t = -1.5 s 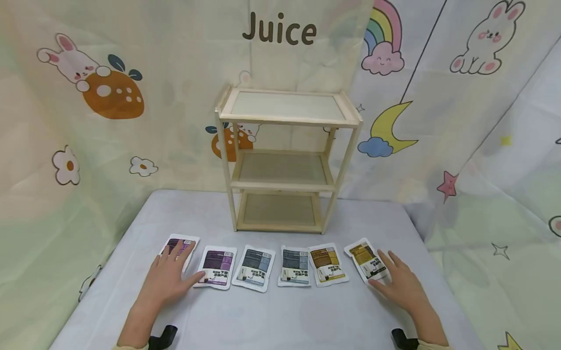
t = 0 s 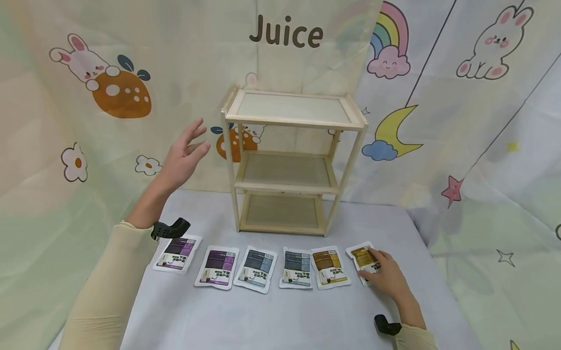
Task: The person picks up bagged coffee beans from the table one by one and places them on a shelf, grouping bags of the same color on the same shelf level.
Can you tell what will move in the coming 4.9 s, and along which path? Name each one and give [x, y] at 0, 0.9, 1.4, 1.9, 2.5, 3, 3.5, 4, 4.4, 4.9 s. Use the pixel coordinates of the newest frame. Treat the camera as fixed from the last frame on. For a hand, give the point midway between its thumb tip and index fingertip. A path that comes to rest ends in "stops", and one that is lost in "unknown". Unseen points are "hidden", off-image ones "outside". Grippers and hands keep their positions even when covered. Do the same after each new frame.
yellow and black coffee bag: [366, 262] [365, 265] [365, 263] [377, 246] [407, 183] [389, 138] [339, 104] [295, 90] [272, 93] [265, 99]
left hand: [206, 129] [230, 96] [235, 101] stops
right hand: [367, 262] [365, 262] [364, 259] [379, 241] [407, 177] [385, 129] [337, 89] [295, 76] [274, 81] [268, 87]

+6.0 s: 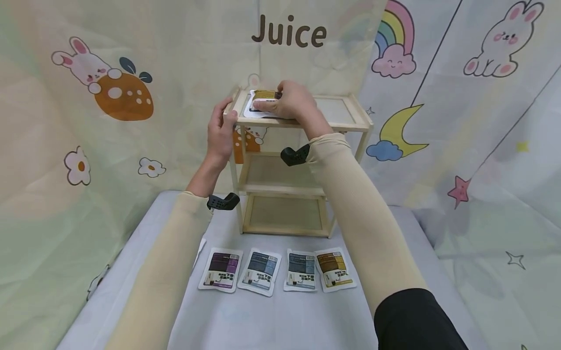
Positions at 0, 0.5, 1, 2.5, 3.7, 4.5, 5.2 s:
yellow and brown coffee bag: [335, 269] [335, 269] [335, 269] [335, 269] [335, 269] [352, 249] [371, 201]
right hand: [269, 97] [288, 87] [328, 129] [337, 262] [335, 263] [352, 243] [372, 193]

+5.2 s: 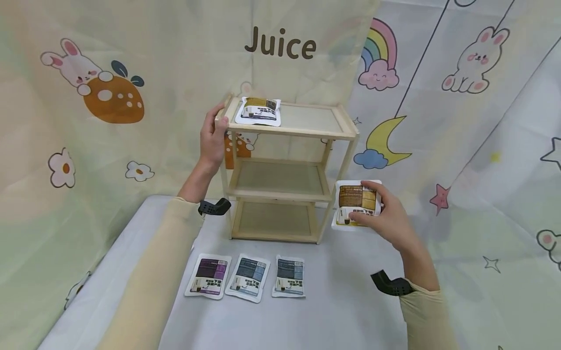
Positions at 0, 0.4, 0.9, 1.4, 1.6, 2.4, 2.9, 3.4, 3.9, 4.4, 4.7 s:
yellow and brown coffee bag: [357, 204] [350, 170] [339, 135] [329, 105] [324, 103] [318, 108] [314, 112] stops
right hand: [358, 197] [350, 163] [340, 124] [331, 95] [325, 92] [318, 98] [314, 103] [313, 107] [330, 93] [338, 154] [328, 195]

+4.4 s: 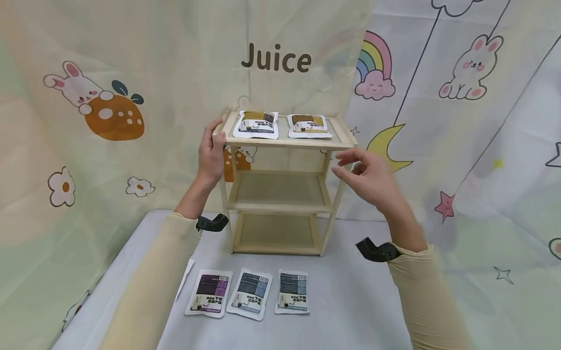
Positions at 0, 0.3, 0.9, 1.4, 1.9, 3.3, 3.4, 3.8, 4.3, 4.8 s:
gray-blue coffee bag: [293, 292] [293, 292] [293, 292] [293, 292] [291, 291] [291, 255] [290, 247] [285, 213] [272, 193] [262, 183]
right hand: [336, 164] [328, 205] [314, 259] [301, 279] [292, 286] [291, 249] [290, 241] [284, 207] [272, 186] [262, 176]

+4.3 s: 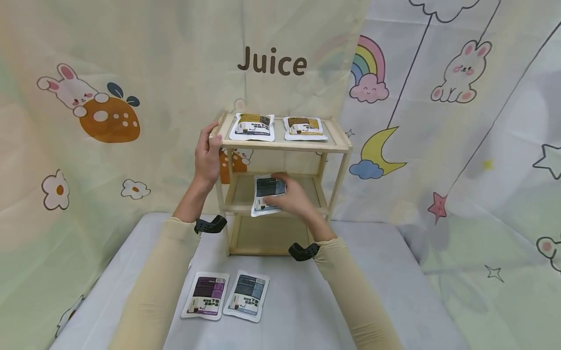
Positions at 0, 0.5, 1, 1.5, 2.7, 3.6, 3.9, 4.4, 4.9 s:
gray-blue coffee bag: [269, 194] [259, 185] [254, 186] [250, 187] stops
right hand: [268, 187] [259, 178] [254, 179] [249, 183] [253, 185] [260, 225] [259, 247] [254, 275] [251, 287]

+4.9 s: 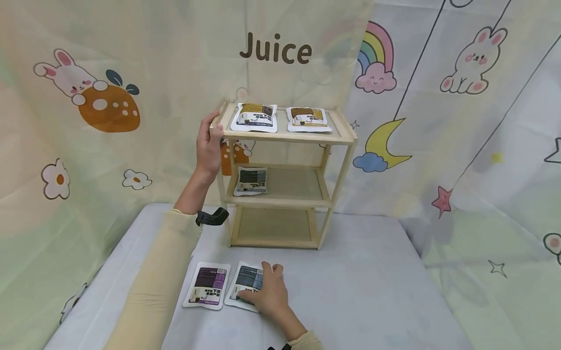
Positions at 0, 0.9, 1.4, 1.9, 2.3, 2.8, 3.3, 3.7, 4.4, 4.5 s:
gray-blue coffee bag: [247, 286] [249, 283] [261, 266] [275, 234] [289, 203] [293, 181] [292, 177] [299, 179] stops
right hand: [252, 279] [249, 278] [261, 262] [276, 229] [290, 198] [294, 172] [295, 168] [303, 171] [301, 175] [301, 176]

